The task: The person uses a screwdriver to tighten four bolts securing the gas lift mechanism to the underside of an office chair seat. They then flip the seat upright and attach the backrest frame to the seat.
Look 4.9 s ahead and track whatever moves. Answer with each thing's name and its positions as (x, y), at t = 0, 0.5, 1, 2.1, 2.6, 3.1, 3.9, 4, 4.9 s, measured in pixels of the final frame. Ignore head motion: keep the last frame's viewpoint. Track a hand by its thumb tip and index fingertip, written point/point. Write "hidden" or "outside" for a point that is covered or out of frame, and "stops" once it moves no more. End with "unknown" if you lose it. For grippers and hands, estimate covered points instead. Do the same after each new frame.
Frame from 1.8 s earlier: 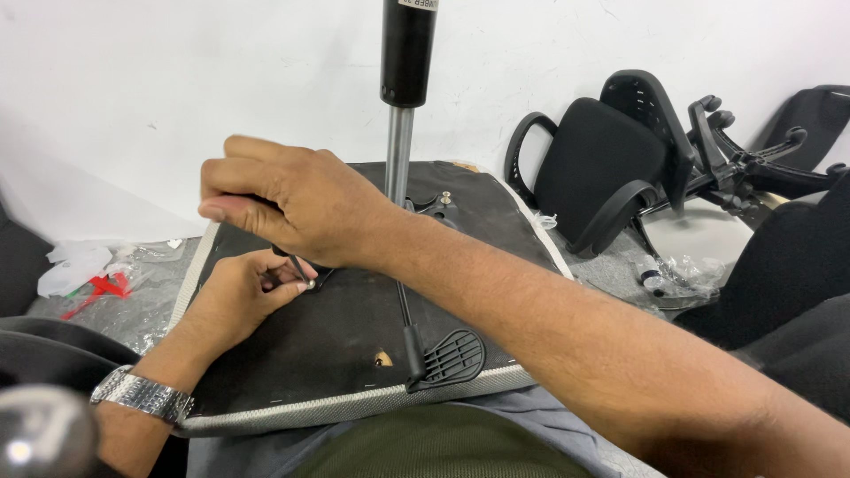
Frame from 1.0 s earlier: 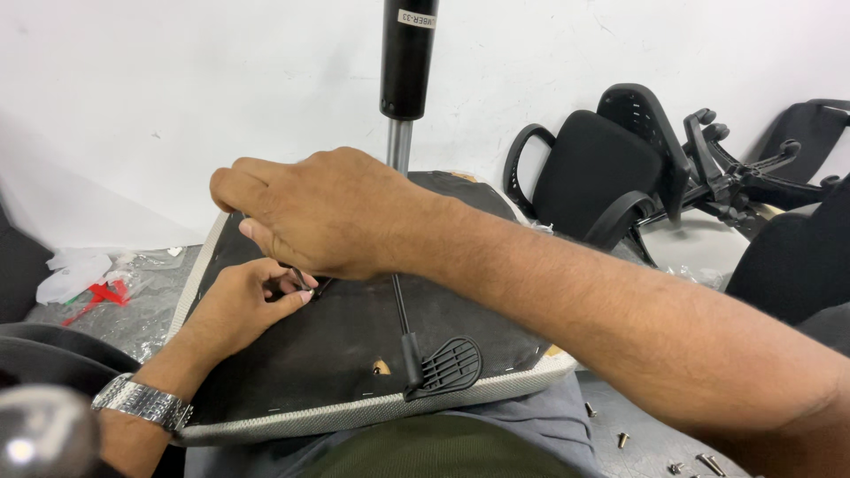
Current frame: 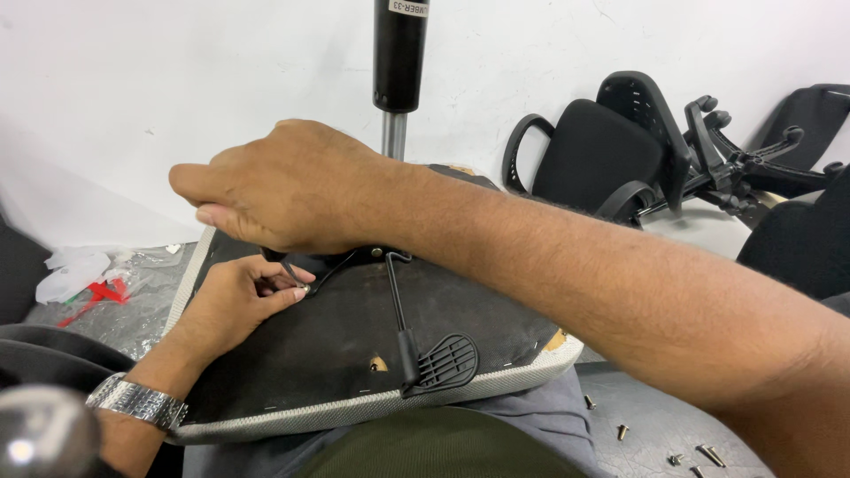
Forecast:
black-handled screwdriver: (275, 255) (290, 236) (294, 239) (289, 261) (285, 257) (279, 256) (304, 193) (341, 176) (456, 285)
left hand: (299, 294)/(300, 287) (302, 295)/(308, 281) (300, 296)/(302, 284) (300, 295)/(300, 287) (296, 292)/(296, 283) (291, 288)/(290, 285) (294, 294)/(305, 277) (292, 294)/(304, 276) (248, 255)/(247, 274)
right hand: (181, 213)/(208, 204) (235, 188)/(273, 174) (249, 194)/(274, 165) (264, 213)/(243, 176) (263, 206)/(246, 179) (200, 216)/(188, 179) (273, 165)/(312, 161) (331, 136)/(359, 145) (486, 310)/(493, 289)

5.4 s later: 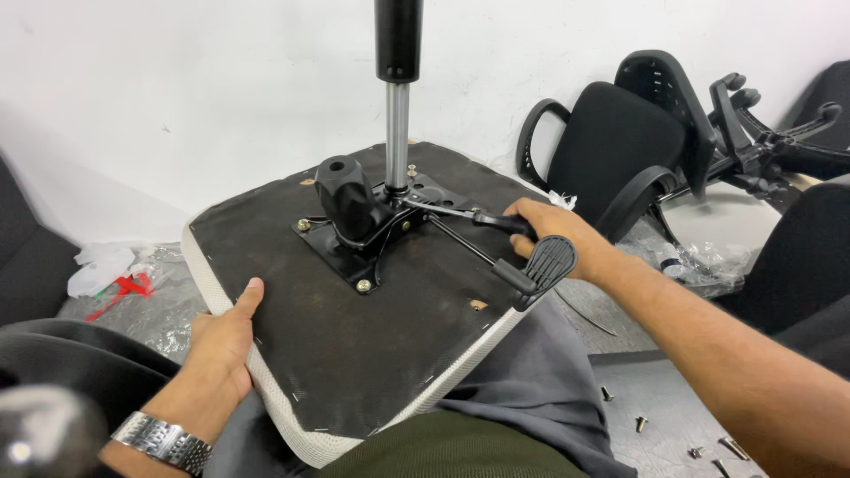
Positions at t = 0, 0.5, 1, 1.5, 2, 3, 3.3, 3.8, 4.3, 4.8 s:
black-handled screwdriver: (483, 218) (363, 298) (470, 225) (485, 285) (489, 308) (415, 162) (370, 172) (348, 185) (348, 188) (341, 197)
office chair seat with gas lift: (375, 266) (385, 248) (386, 254) (410, 281) (412, 271) (412, 290) stops
left hand: (259, 280)/(254, 293) (217, 193)/(231, 203) (220, 247)/(223, 252) (243, 345)/(263, 341) (273, 261)/(288, 286) (315, 244)/(331, 244) (341, 237)/(357, 242) (357, 255)/(365, 252) (360, 257)/(365, 259) (359, 263)/(365, 266)
right hand: (510, 234)/(509, 214) (398, 330)/(403, 296) (491, 251)/(486, 245) (510, 306)/(506, 298) (508, 336)/(512, 307) (422, 136)/(449, 92) (355, 137)/(376, 74) (336, 157)/(336, 96) (334, 164)/(327, 96) (314, 140)/(317, 117)

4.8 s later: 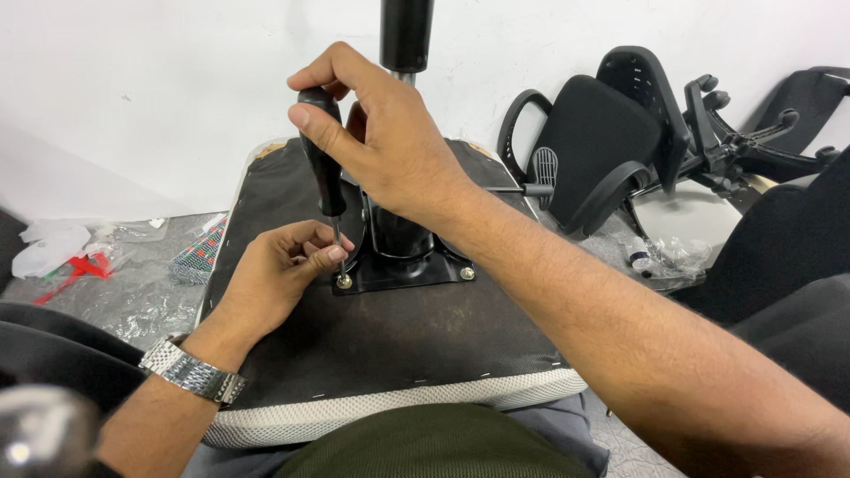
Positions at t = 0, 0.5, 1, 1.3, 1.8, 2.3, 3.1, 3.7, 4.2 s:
left hand: (341, 249)/(347, 253) (340, 247)/(344, 258) (344, 254)/(348, 258) (345, 259)/(350, 259) (347, 260)/(347, 261) (350, 264)/(351, 263) (348, 269)/(347, 266) (349, 266)/(333, 268) (349, 268)/(341, 269)
right hand: (299, 117)/(301, 92) (290, 122)/(291, 113) (290, 127)/(308, 119) (281, 99)/(312, 118) (305, 109)/(314, 113) (304, 122)/(325, 120) (309, 125)/(330, 123) (301, 112)/(320, 122) (308, 120)/(314, 121)

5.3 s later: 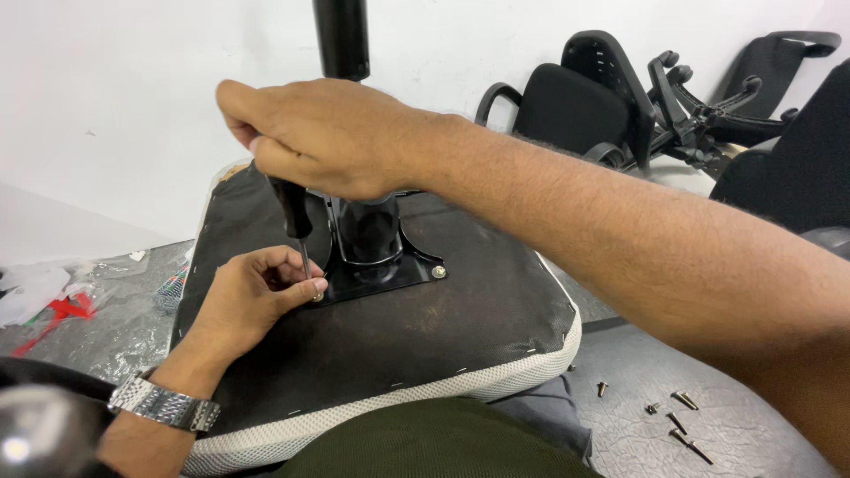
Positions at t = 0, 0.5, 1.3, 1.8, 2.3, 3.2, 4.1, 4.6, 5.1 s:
black-handled screwdriver: (292, 210) (283, 208) (322, 199) (310, 204) (296, 206) (294, 204) (301, 205) (285, 211) (293, 208)
left hand: (322, 283)/(315, 282) (313, 281)/(304, 281) (325, 285)/(312, 287) (324, 289)/(315, 289) (308, 262)/(320, 277) (318, 279)/(315, 276) (320, 280)/(315, 282) stops
right hand: (249, 142)/(251, 137) (230, 145)/(242, 134) (306, 132)/(319, 129) (282, 148)/(299, 139) (260, 146)/(274, 141) (269, 142)/(268, 136) (261, 137)/(278, 142) (243, 168)/(256, 154) (242, 145)/(265, 152)

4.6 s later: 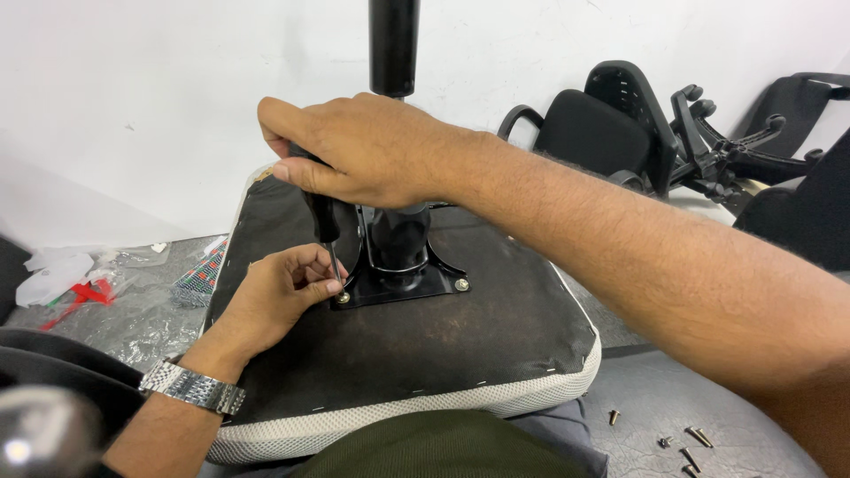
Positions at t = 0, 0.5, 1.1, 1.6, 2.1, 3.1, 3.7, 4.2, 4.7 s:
right hand: (288, 169)/(300, 156) (290, 147)/(309, 155) (302, 146)/(307, 143) (285, 146)/(298, 145) (307, 146)/(324, 144) (301, 152)/(306, 147) (283, 154)/(299, 153) (280, 165)/(299, 160) (290, 164)/(309, 158)

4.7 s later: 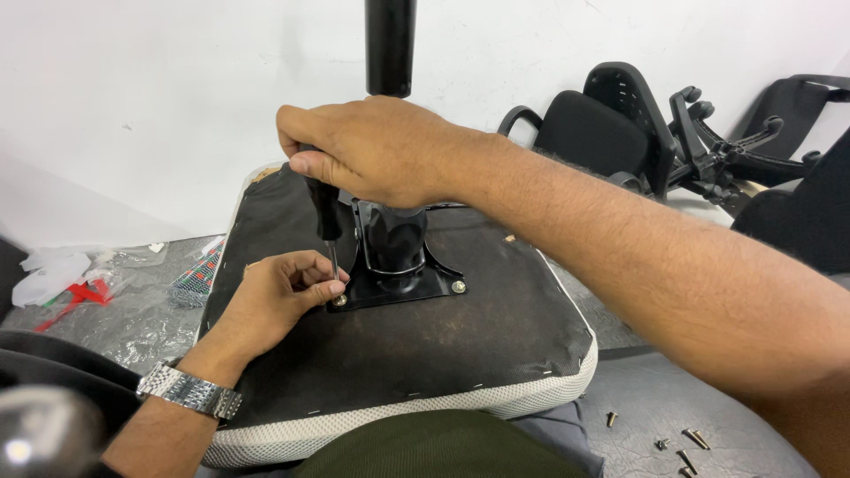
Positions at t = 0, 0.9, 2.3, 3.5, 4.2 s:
right hand: (291, 165)/(310, 159) (284, 180)/(306, 163) (292, 178)/(290, 143) (302, 180)/(309, 161) (300, 173)/(334, 151)

